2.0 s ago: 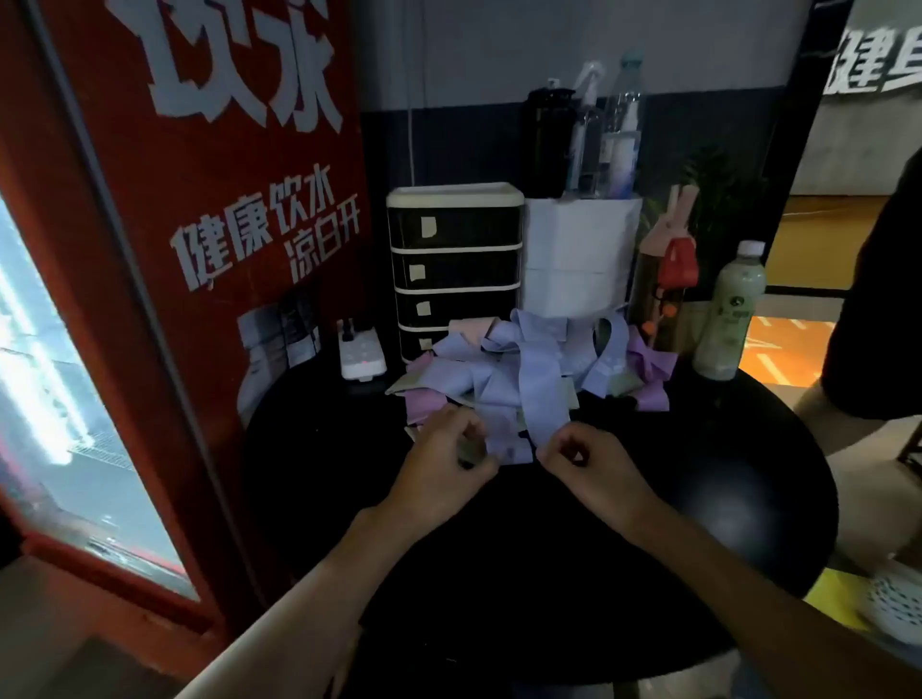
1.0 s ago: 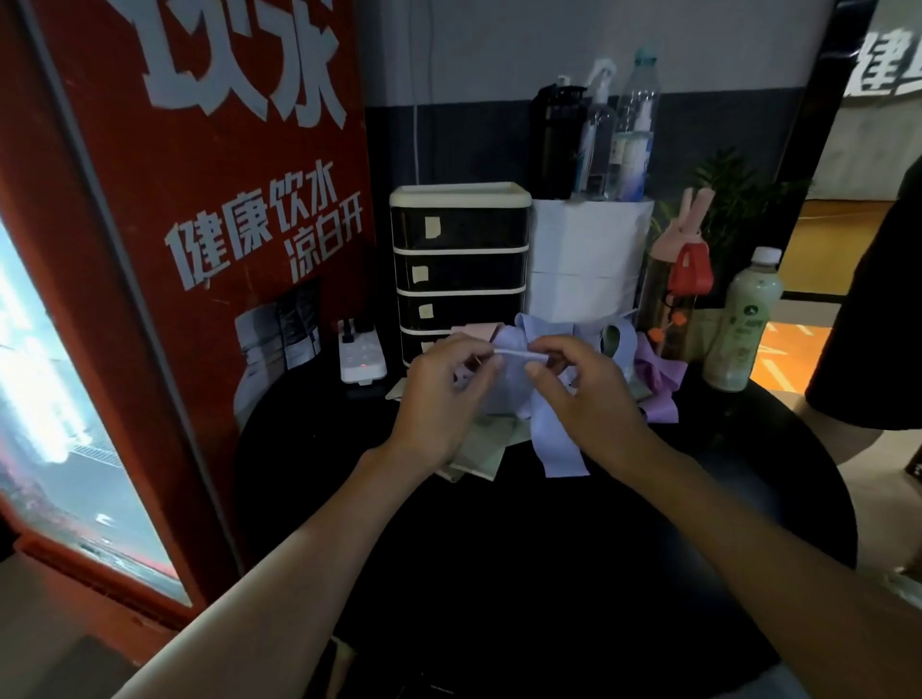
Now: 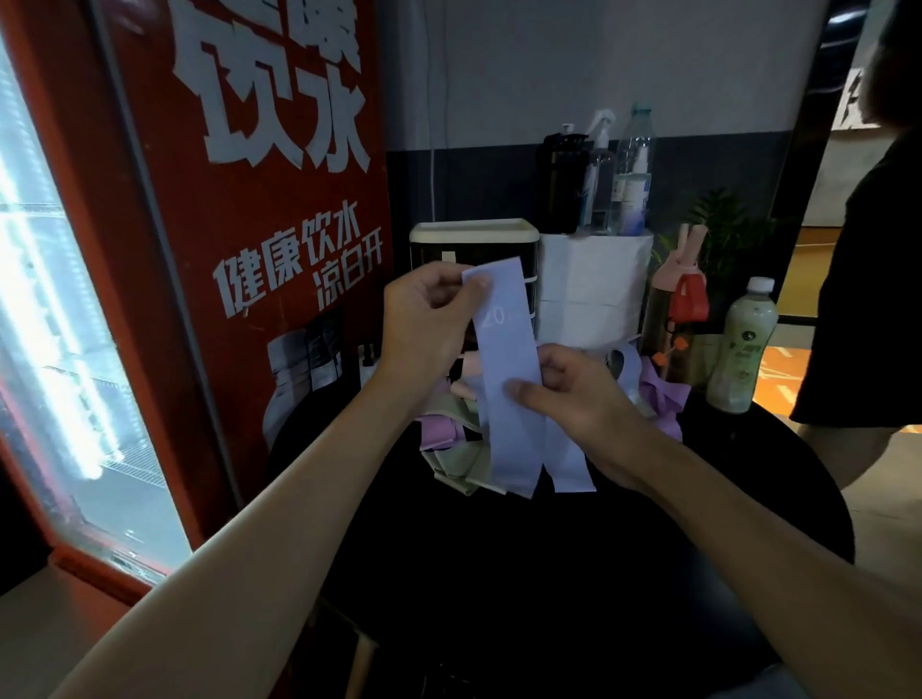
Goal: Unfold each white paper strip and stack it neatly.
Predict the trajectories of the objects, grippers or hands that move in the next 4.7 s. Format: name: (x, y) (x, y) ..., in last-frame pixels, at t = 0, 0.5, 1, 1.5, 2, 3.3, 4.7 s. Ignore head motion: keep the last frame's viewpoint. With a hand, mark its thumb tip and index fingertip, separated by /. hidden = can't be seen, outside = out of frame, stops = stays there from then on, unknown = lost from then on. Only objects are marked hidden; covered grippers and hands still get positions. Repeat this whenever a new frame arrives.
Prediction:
lavender strip: (510, 375) (489, 421) (508, 526) (520, 549) stops
lavender strip: (563, 450) (563, 450) (563, 450) (563, 450) (563, 450) (556, 427) (558, 421)
left hand: (479, 278)/(487, 282) (412, 308)/(420, 316) (385, 442)/(377, 432) (387, 514)/(399, 509) (391, 527)/(402, 524) (514, 540)/(504, 536) (547, 336)/(554, 338)
right hand: (507, 380)/(506, 366) (526, 467)/(517, 448) (597, 538)/(593, 519) (614, 552)/(612, 550) (630, 546)/(621, 540) (581, 481)/(578, 489) (562, 377)/(556, 364)

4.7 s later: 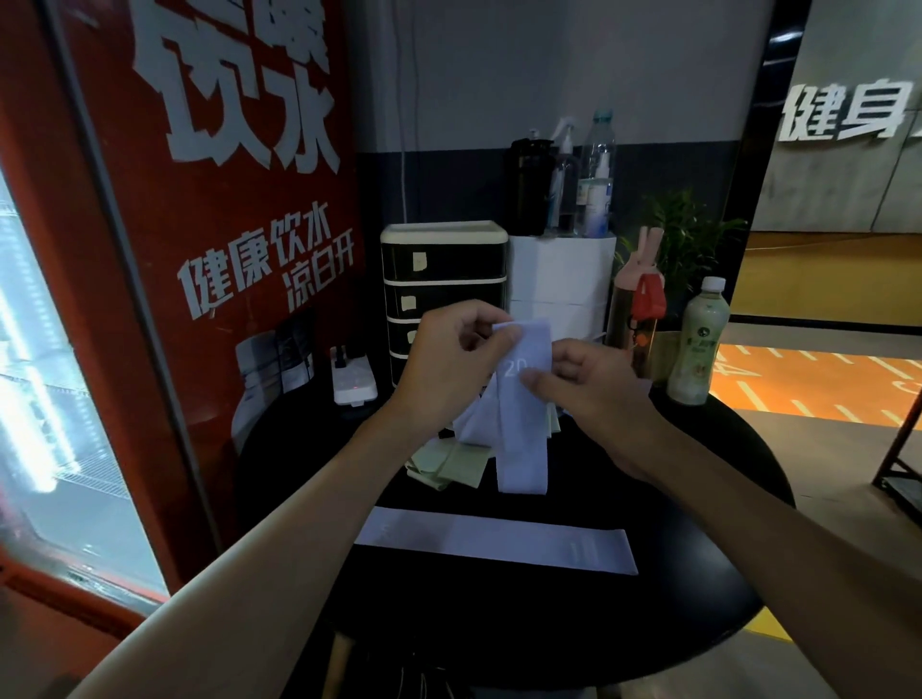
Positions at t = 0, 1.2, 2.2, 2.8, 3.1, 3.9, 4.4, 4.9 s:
lavender strip: (521, 411) (476, 429) (484, 534) (489, 535) stops
left hand: (512, 332)/(518, 333) (366, 333)/(375, 337) (367, 503)/(369, 486) (365, 505)/(374, 502) (364, 506)/(375, 505) (380, 518)/(390, 513) (443, 509)/(442, 502) (457, 515)/(446, 512)
right hand: (526, 370)/(521, 359) (553, 462)/(545, 446) (593, 533)/(585, 525) (602, 575)/(594, 530) (612, 571)/(604, 523) (614, 571)/(605, 530) (585, 537)/(583, 512) (493, 400)/(498, 392)

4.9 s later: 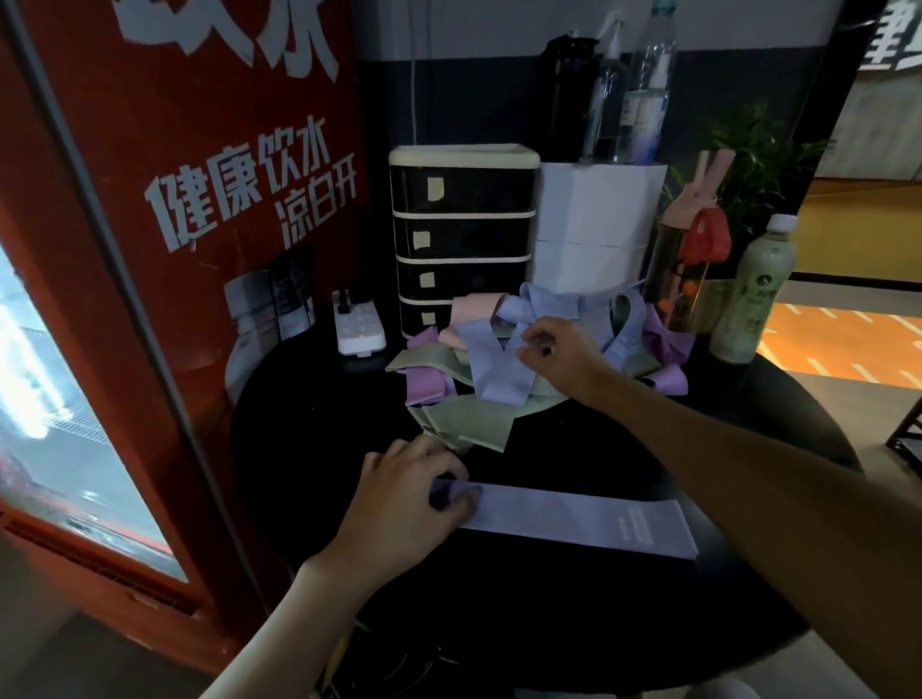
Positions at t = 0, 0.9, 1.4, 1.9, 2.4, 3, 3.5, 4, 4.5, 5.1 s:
lavender strip: (504, 373) (499, 360) (523, 341) (551, 370) (554, 348) (554, 328) (518, 341) (506, 420) (519, 497) (523, 506)
left hand: (482, 483)/(469, 479) (478, 484)/(468, 473) (495, 321)/(496, 311) (542, 259)/(548, 271) (554, 232)/(553, 226) (497, 170)/(508, 174) (397, 202)/(406, 209) (359, 326)/(364, 333) (377, 450)/(370, 459) (373, 476)/(372, 482)
right hand: (519, 353)/(525, 344) (528, 310)/(520, 312) (533, 295)/(522, 275) (575, 290)/(597, 235) (565, 285)/(591, 231) (555, 350)/(564, 293) (584, 407)/(576, 363) (640, 465)/(626, 438) (652, 490)/(652, 491) (654, 496)/(647, 499)

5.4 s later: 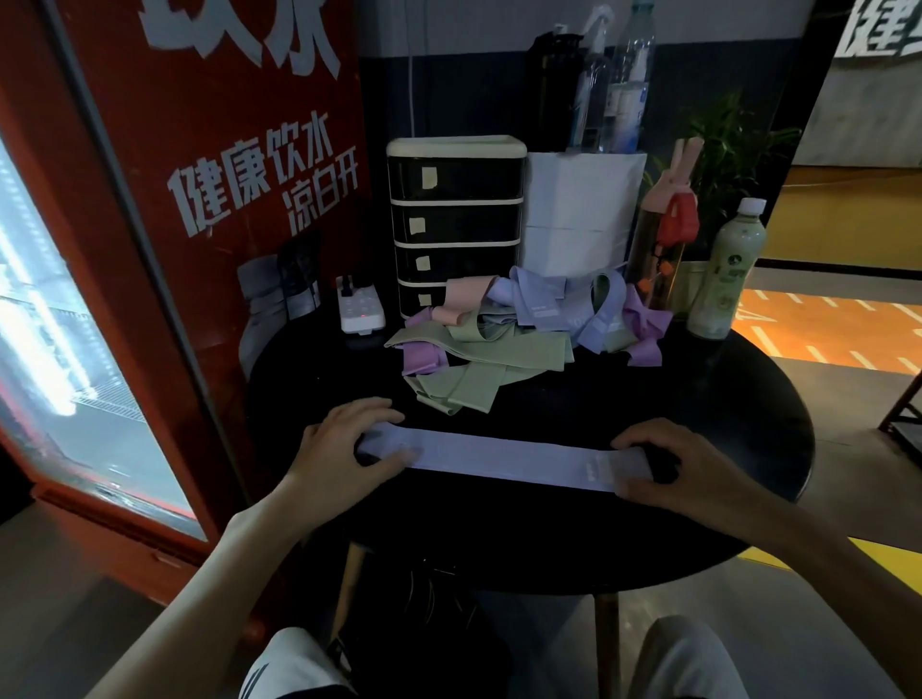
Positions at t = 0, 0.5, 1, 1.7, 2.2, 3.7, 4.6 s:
lavender strip: (539, 298) (539, 298) (539, 298) (539, 298) (536, 305) (654, 399) (618, 404)
left hand: (415, 456)/(407, 423) (410, 459)/(406, 437) (504, 413)/(491, 400) (495, 413)/(486, 386) (491, 413)/(485, 388) (652, 400)/(642, 400) (529, 387)/(522, 396)
right hand: (619, 492)/(611, 452) (618, 494)/(611, 457) (605, 448)/(604, 438) (549, 323)/(571, 311) (562, 326)/(554, 326) (743, 365)/(740, 328) (750, 405)/(731, 393)

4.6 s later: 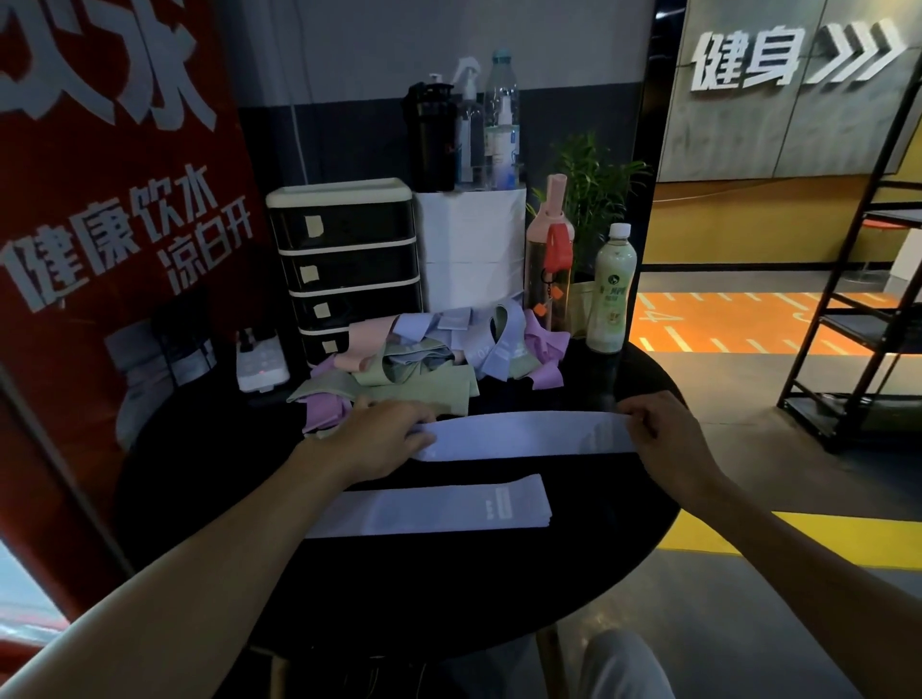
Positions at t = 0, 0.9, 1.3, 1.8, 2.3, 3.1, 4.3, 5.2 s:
lavender strip: (519, 434) (467, 426) (393, 492) (394, 514) (392, 517) (399, 512) stops
lavender strip: (507, 339) (507, 339) (507, 339) (507, 339) (507, 339) (507, 339) (506, 334) (494, 372)
left hand: (431, 429)/(425, 440) (352, 403)/(350, 392) (273, 463)/(254, 452) (273, 495)/(263, 493) (269, 501)/(262, 503) (434, 489)/(425, 485) (429, 487)/(425, 490) (489, 403)/(499, 401)
right hand: (636, 418)/(619, 408) (591, 422)/(592, 399) (524, 459)/(526, 439) (522, 471)/(522, 461) (524, 480)/(520, 468) (520, 480)/(519, 476) (494, 370)/(497, 379) (524, 420)/(528, 422)

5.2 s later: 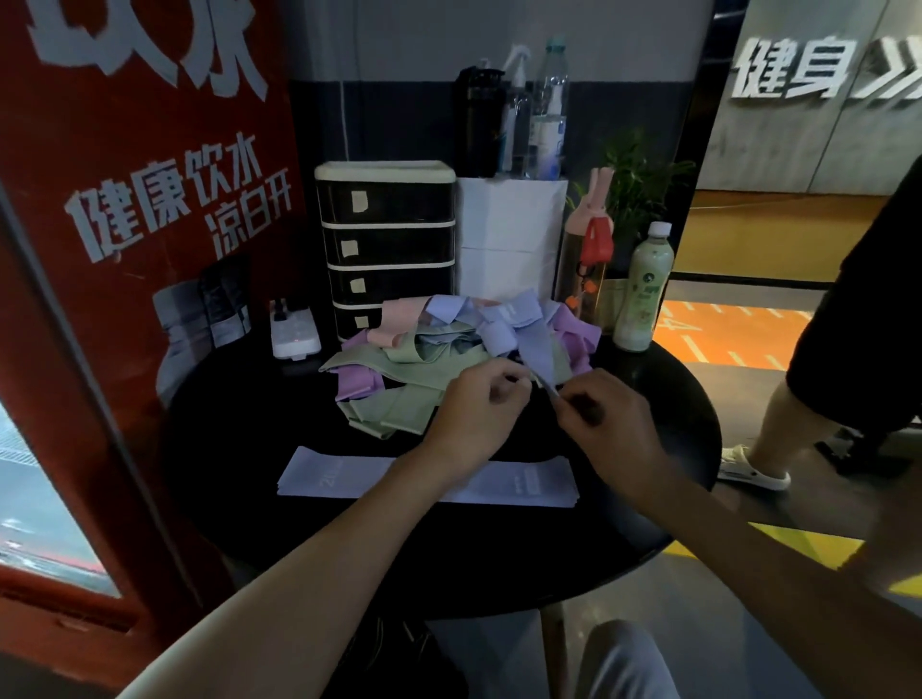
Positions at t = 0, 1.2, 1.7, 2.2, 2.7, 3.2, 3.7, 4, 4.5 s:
lavender strip: (536, 353) (527, 399) (519, 395) (524, 382) (496, 371) (431, 334) (410, 361) (415, 412) (429, 470)
left hand: (526, 384)/(537, 383) (510, 449)/(505, 457) (493, 350)/(497, 353) (469, 306)/(479, 288) (432, 283)/(436, 250) (367, 225)/(385, 229) (294, 259)/(308, 257) (290, 341)/(295, 346) (300, 434)/(287, 450)
right hand: (557, 404)/(562, 406) (539, 396)/(538, 381) (530, 352)/(528, 343) (509, 337)/(515, 328) (492, 339)/(496, 320) (464, 373)/(456, 353) (503, 419)/(489, 408) (544, 423)/(542, 407) (555, 449)/(556, 431)

